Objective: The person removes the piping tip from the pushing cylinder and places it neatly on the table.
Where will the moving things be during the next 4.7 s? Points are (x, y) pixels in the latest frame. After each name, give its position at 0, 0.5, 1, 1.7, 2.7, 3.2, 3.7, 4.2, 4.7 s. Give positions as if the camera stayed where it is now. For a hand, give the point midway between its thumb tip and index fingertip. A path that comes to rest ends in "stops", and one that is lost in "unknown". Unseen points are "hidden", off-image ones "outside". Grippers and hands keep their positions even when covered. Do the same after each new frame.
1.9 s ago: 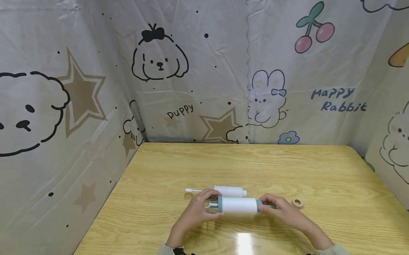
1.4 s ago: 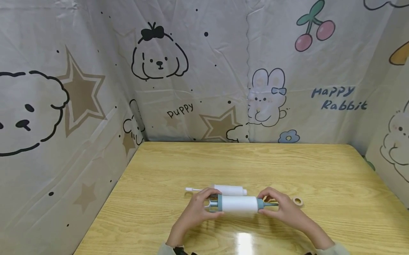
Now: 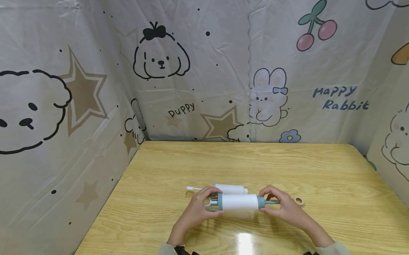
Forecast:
white and teal piping cylinder: (235, 202) (234, 202) (234, 202) (233, 201) (232, 202) (229, 205) (227, 210) stops
left hand: (223, 200) (222, 201) (222, 201) (222, 200) (220, 200) (218, 202) (216, 207) (216, 209) (215, 210)

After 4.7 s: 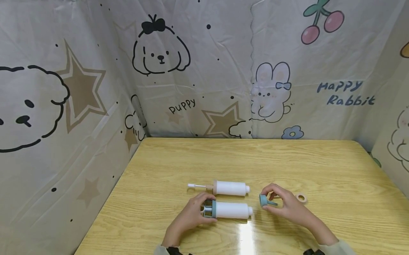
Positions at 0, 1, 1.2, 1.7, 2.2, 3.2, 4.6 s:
teal piping tip: (272, 203) (263, 205) (258, 206) (249, 207) (246, 207) (243, 204) (241, 205)
teal screw ring: (263, 200) (255, 202) (250, 203) (241, 205) (239, 205) stops
left hand: (217, 208) (224, 199) (229, 201) (237, 203) stops
right hand: (260, 198) (252, 200) (248, 202) (239, 204) (238, 203) (248, 203) (236, 204)

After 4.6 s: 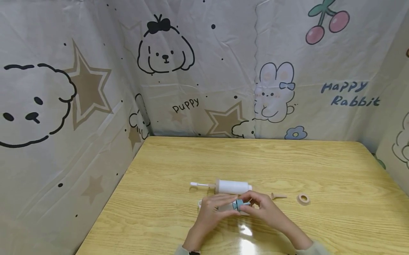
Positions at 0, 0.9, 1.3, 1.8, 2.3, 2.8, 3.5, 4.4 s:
teal piping tip: (243, 204) (235, 205) (234, 203) (239, 202) (251, 204) (265, 206) (280, 211) (284, 212)
teal screw ring: (240, 205) (249, 205) (257, 204) (267, 204) (278, 205) (292, 206) (307, 209) (314, 215)
left hand: (237, 204) (233, 203) (233, 202) (238, 202) (249, 202) (263, 205) (277, 208) (281, 210)
right hand: (239, 203) (246, 203) (254, 202) (265, 202) (275, 202) (287, 203) (303, 204) (308, 213)

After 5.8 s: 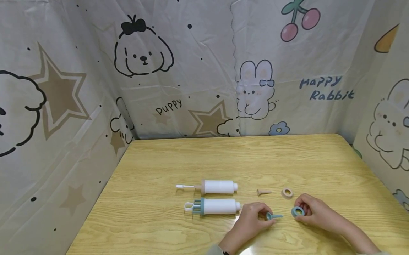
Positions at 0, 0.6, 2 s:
left hand: (272, 215) (269, 214) (266, 209)

